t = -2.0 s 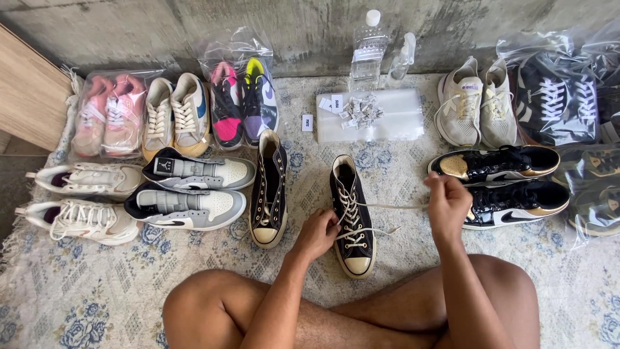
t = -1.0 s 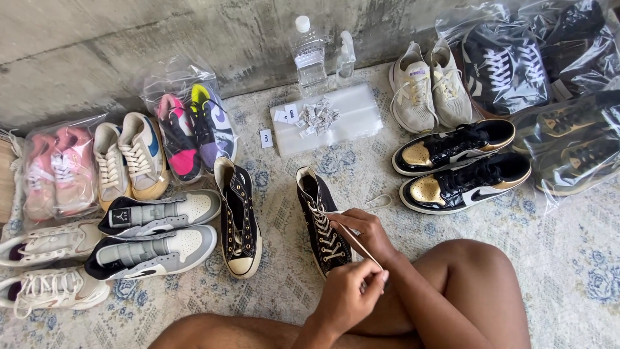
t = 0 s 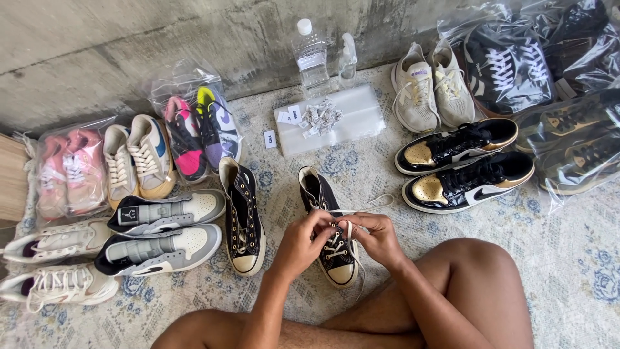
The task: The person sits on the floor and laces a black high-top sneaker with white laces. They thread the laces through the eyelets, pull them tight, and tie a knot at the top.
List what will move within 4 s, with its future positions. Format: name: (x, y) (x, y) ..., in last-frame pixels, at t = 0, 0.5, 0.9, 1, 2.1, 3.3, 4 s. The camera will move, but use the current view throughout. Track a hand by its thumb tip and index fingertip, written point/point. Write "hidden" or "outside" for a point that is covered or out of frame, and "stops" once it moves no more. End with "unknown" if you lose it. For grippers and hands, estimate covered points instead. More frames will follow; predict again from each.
white shoelace: (335, 223) (331, 221) (330, 222) (331, 222) (332, 228) (322, 229) (318, 226)
left hand: (332, 231)/(332, 221) (312, 239)/(318, 235) (302, 253)/(302, 239) (303, 254)/(303, 239) (335, 277)/(332, 283) (332, 279)/(331, 280) (327, 287)/(319, 289)
right hand: (341, 226)/(337, 227) (346, 219)/(341, 217) (360, 205)/(355, 201) (365, 202)/(359, 197) (342, 211)/(335, 213) (339, 235)/(324, 219) (322, 283)/(308, 268)

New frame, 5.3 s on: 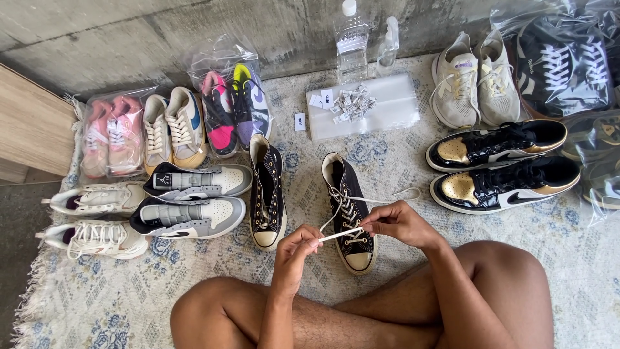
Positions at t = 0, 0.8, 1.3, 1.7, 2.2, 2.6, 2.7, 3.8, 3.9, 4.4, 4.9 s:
left hand: (316, 244)/(319, 251) (322, 239)/(325, 243) (345, 258)/(342, 263) (336, 256)/(336, 261) (326, 244)/(330, 246) (325, 244)/(329, 245) (327, 243)/(330, 244) (340, 249)/(339, 253) (341, 249)/(340, 254) (354, 258)/(353, 262) (331, 207)/(331, 200)
right hand: (369, 230)/(362, 228) (374, 210)/(372, 206) (384, 199)/(371, 194) (377, 198)/(374, 193) (376, 203)/(375, 199) (374, 198)/(371, 189) (378, 196)/(374, 187) (373, 199)/(375, 191) (373, 199)/(376, 191) (405, 182)/(407, 177) (368, 192)/(371, 187)

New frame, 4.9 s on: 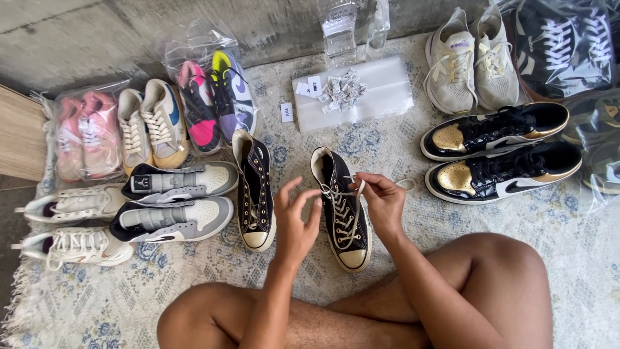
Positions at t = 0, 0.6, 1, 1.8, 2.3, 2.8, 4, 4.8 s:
white shoelace: (347, 205) (341, 198) (339, 196) (334, 191) (332, 195) (332, 194) (333, 200) (338, 206)
left hand: (318, 199)/(319, 191) (330, 181)/(332, 177) (334, 183)/(334, 180) (299, 178)/(297, 175) (277, 196)/(274, 192) (281, 208)/(278, 205) (297, 211)/(297, 210) (330, 230)/(334, 226)
right hand: (357, 181)/(360, 176) (345, 186)/(349, 179) (341, 183)/(345, 177) (346, 184)/(351, 177) (350, 194)/(344, 195) (368, 207)/(366, 211) (357, 202)/(358, 179) (363, 194)/(361, 204)

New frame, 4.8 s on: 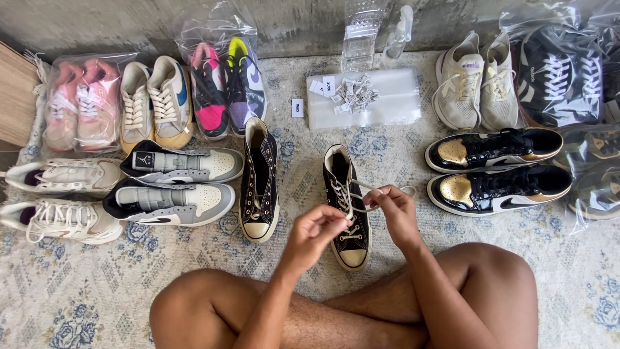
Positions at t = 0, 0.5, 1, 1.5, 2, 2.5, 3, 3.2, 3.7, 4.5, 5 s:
white shoelace: (351, 202) (353, 198) (354, 199) (357, 198) (358, 198) (354, 201) (348, 195) (347, 192) (355, 195) stops
left hand: (344, 223)/(348, 219) (369, 224)/(372, 216) (347, 213)/(346, 215) (336, 200)/(343, 201) (340, 196)/(339, 193) (327, 206)/(327, 213) (298, 168)/(299, 178) (273, 147)/(277, 158) (334, 131)/(323, 119) (343, 188)/(345, 175) (346, 183)/(346, 180)
right hand: (374, 193)/(372, 202) (384, 194)/(382, 204) (392, 181)/(382, 189) (393, 181)/(383, 189) (393, 180)/(384, 188) (391, 179)/(383, 186) (390, 179)/(381, 186) (391, 180)/(382, 187) (391, 181)/(382, 188) (391, 181)/(384, 190) (387, 183)/(379, 193)

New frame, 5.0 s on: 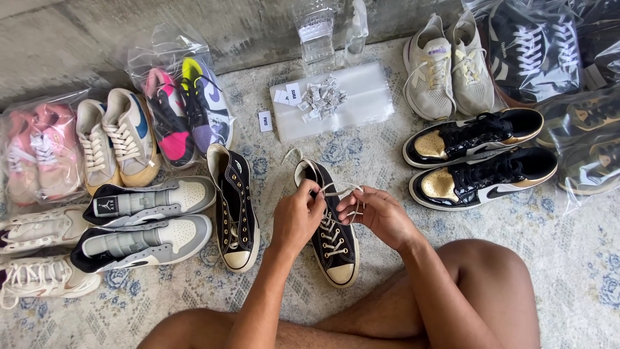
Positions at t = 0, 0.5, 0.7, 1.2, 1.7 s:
white shoelace: (330, 207) (326, 206) (324, 206) (318, 207) (315, 210)
left hand: (318, 197)/(318, 193) (301, 196)/(302, 192) (299, 199)/(301, 198) (251, 201)/(267, 224) (214, 219)/(231, 239)
right hand: (359, 191)/(353, 203) (355, 193)/(351, 202) (354, 194)/(349, 203) (351, 194)/(346, 202) (349, 197)/(337, 199)

